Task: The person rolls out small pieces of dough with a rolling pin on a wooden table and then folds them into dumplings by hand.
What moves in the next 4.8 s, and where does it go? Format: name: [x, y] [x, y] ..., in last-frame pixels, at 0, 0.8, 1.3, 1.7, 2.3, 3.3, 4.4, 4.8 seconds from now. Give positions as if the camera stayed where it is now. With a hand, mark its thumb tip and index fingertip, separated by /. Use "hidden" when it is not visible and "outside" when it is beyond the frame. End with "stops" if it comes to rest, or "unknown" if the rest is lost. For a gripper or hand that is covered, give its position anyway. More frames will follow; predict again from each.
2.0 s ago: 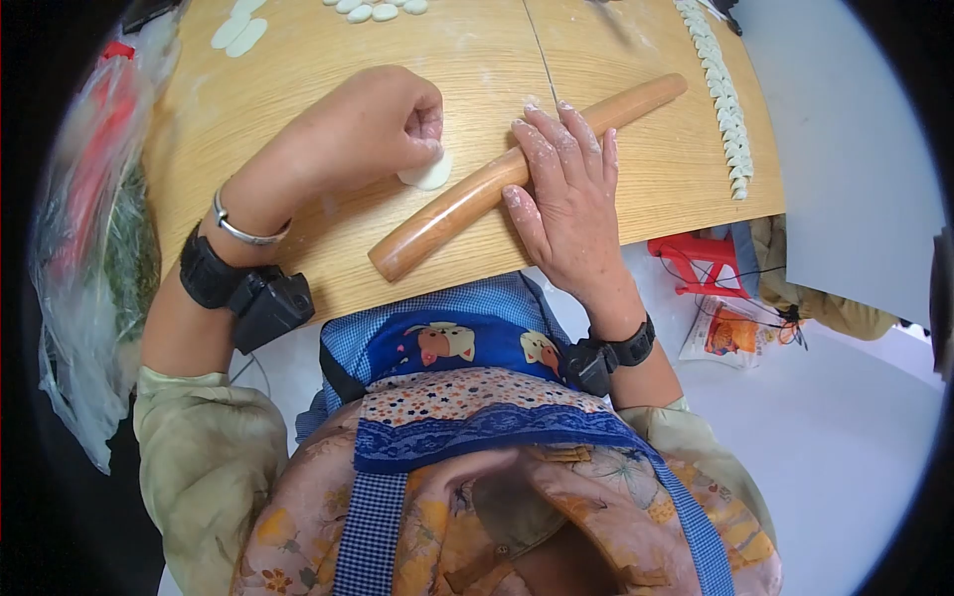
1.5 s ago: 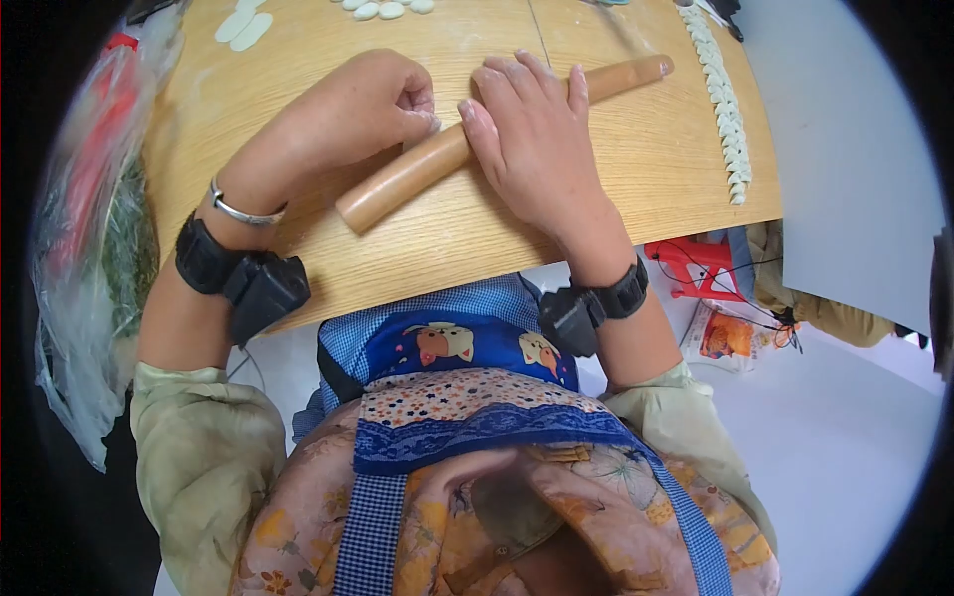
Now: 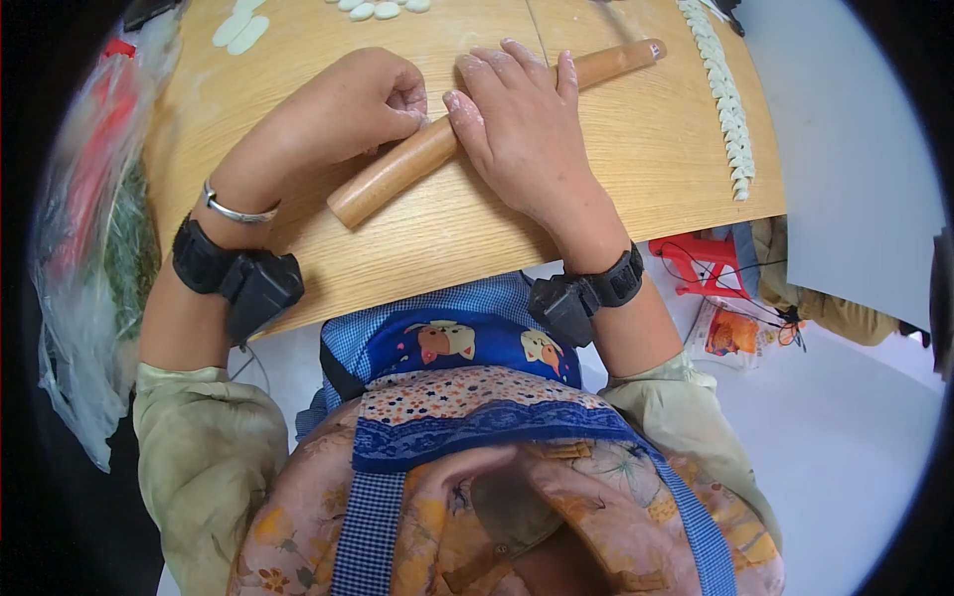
wooden rolling pin: [492, 118] [523, 156] [515, 145] [490, 112] [522, 148] [517, 144] [519, 150] [491, 120]
round dough wrapper: hidden [424, 159] [434, 149] [433, 150] [433, 152] [427, 165] [431, 152] [438, 123]
left hand: [418, 116]/[405, 118] [430, 137]/[425, 127] [436, 127]/[415, 132] [427, 105]/[409, 113] [433, 134]/[428, 125] [410, 149]/[401, 142] [426, 130]/[423, 123] [423, 122]/[415, 117]
right hand: [450, 105]/[469, 64] [498, 191]/[516, 126] [487, 168]/[503, 113] [448, 104]/[467, 61] [499, 182]/[515, 121] [489, 171]/[506, 111] [494, 180]/[510, 124] [449, 112]/[465, 66]

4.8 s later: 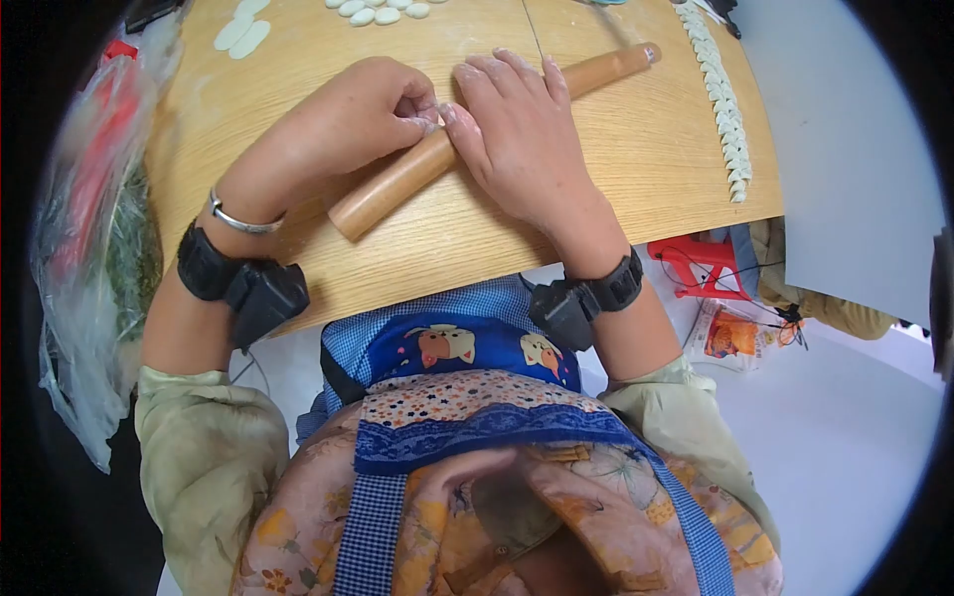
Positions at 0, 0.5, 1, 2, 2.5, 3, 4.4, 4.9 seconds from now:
wooden rolling pin: [490, 125] [524, 162] [499, 131] [514, 146] [500, 126] hidden [524, 155] [518, 148]
round dough wrapper: [438, 128] [436, 154] [439, 139] [435, 149] [432, 137] [439, 152] [441, 144] [439, 159]
left hand: [424, 127]/[416, 122] [437, 144]/[430, 131] [430, 126]/[406, 129] [430, 131]/[416, 130] [434, 111]/[415, 124] [438, 130]/[423, 125] [427, 123]/[422, 119] [434, 143]/[420, 139]
right hand: [448, 117]/[464, 72] [502, 195]/[517, 133] [456, 128]/[475, 84] [485, 166]/[503, 112] [466, 122]/[478, 81] unknown

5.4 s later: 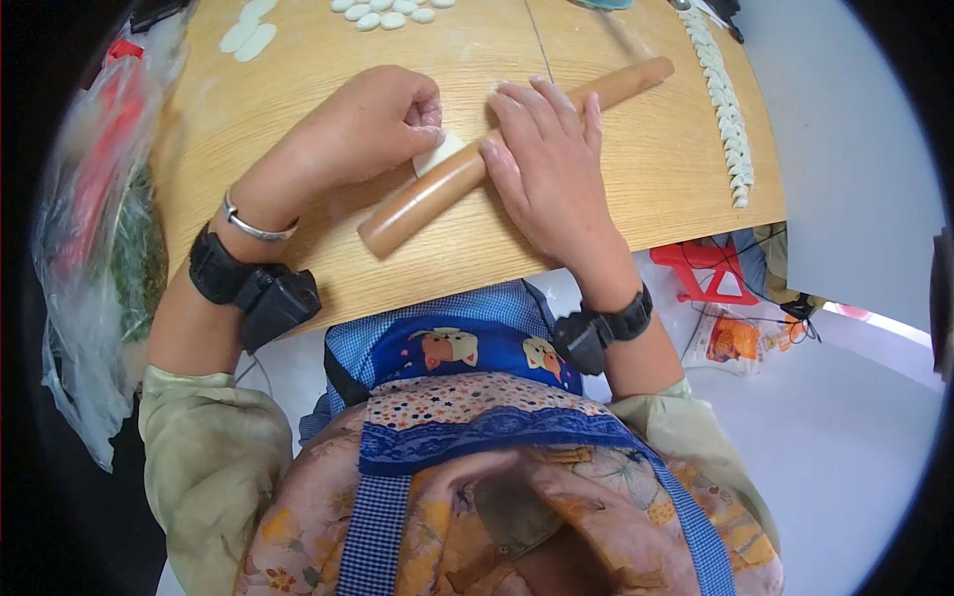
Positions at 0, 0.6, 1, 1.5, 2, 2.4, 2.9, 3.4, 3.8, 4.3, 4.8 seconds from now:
wooden rolling pin: [513, 142] [529, 162] [502, 129] [527, 160] [520, 152] [498, 124] [527, 156] [503, 128] [518, 145] [517, 145] [510, 138]
round dough wrapper: [438, 153] [437, 160] [446, 133] [433, 155] [443, 156] [443, 129] [444, 149] [448, 132] [443, 148] [437, 156] [435, 150]
right hand: [482, 149]/[498, 105] [505, 189]/[523, 134] [461, 117]/[477, 74] [503, 190]/[520, 132] [493, 172]/[510, 121] [456, 113]/[473, 71] [502, 189]/[516, 128] [462, 122]/[476, 82] [494, 168]/[502, 116] [483, 158]/[498, 112] [481, 143]/[491, 106]

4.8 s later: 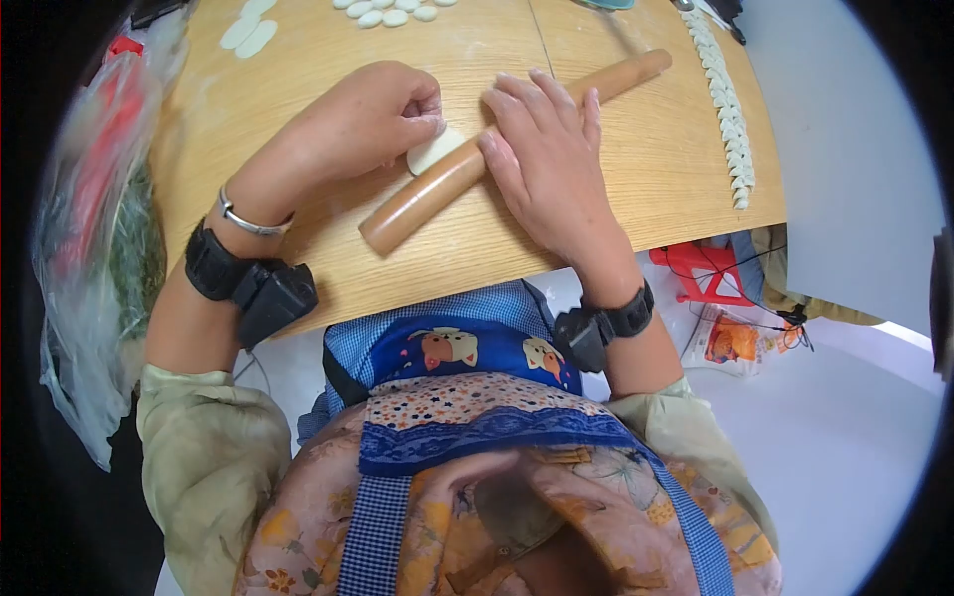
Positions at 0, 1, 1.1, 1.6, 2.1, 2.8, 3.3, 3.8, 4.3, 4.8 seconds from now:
wooden rolling pin: [511, 137] [503, 128] [503, 126] [513, 138] [524, 149] [538, 154] [537, 157] [518, 115] [546, 155] [542, 158]
round dough wrapper: [435, 149] [440, 137] [440, 135] [437, 163] [446, 147] [445, 148] [446, 155] [447, 135] [443, 160] [449, 166]
left hand: [436, 123]/[420, 129] [435, 133]/[415, 141] [435, 128]/[413, 139] [444, 141]/[422, 143] [440, 132]/[427, 137] [434, 131]/[424, 131] [444, 133]/[434, 136] [441, 129]/[425, 136] [433, 139]/[427, 138] [446, 147]/[435, 139]
right hand: [482, 142]/[492, 105] [463, 112]/[482, 84] [464, 112]/[481, 84] unknown

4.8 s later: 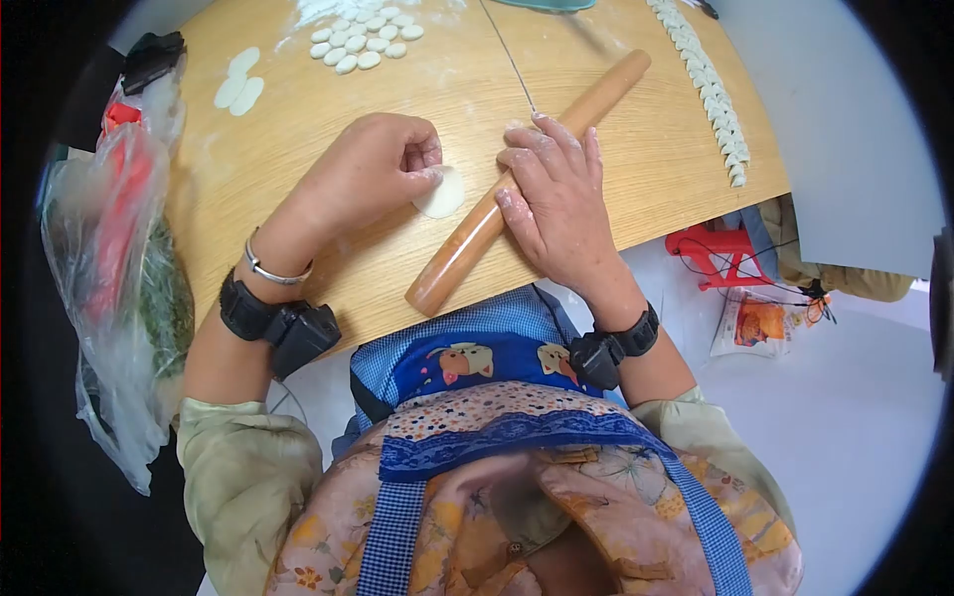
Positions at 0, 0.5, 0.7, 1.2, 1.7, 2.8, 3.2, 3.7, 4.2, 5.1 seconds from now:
wooden rolling pin: [522, 169] [518, 172] [503, 161] [521, 177] [502, 156] [528, 179] [497, 150] [524, 177] stops
round dough wrapper: [438, 191] [443, 190] [436, 187] [439, 189] [432, 185] [443, 185] [440, 167] [444, 188] stops

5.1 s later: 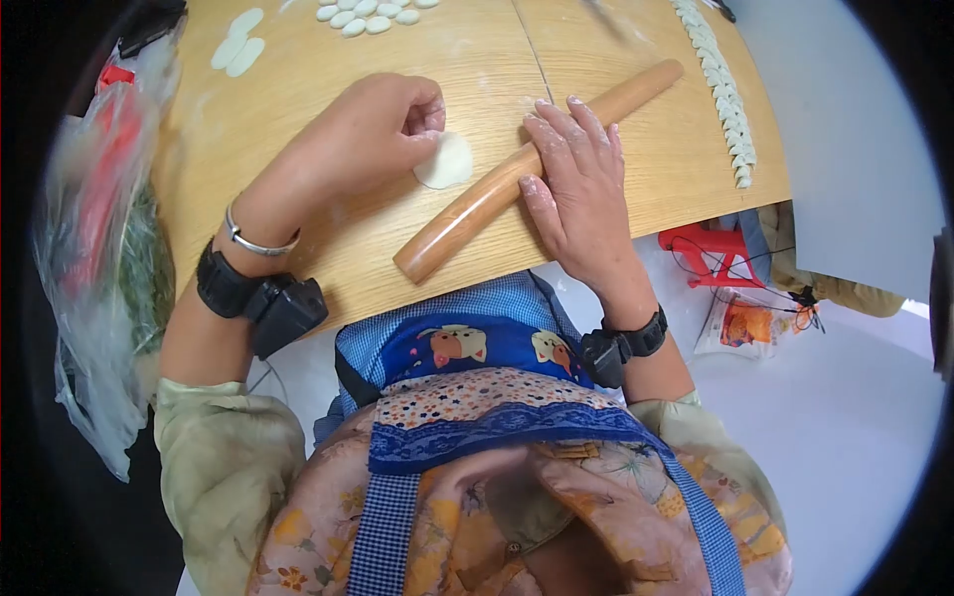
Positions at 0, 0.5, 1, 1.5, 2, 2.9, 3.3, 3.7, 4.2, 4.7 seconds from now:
wooden rolling pin: [537, 158] [533, 154] [509, 131] [534, 159] [505, 129] [504, 132] [529, 162] [509, 145] [522, 163] [511, 148]
left hand: [426, 135]/[424, 132] [434, 145]/[422, 144] [428, 136]/[417, 137] [441, 153]/[430, 147] [430, 137]/[420, 135] [431, 143]/[417, 141] [433, 139]/[421, 138] [435, 142]/[423, 138] [433, 133]/[425, 130] [438, 140]/[425, 137]
right hand: [521, 179]/[531, 124] [512, 169]/[522, 120] [467, 121]/[481, 85] [516, 179]/[523, 125] [462, 120]/[474, 82] [456, 129]/[465, 90] [504, 200]/[510, 138] [458, 155]/[472, 95] [492, 198]/[509, 127] [462, 162]/[482, 98]

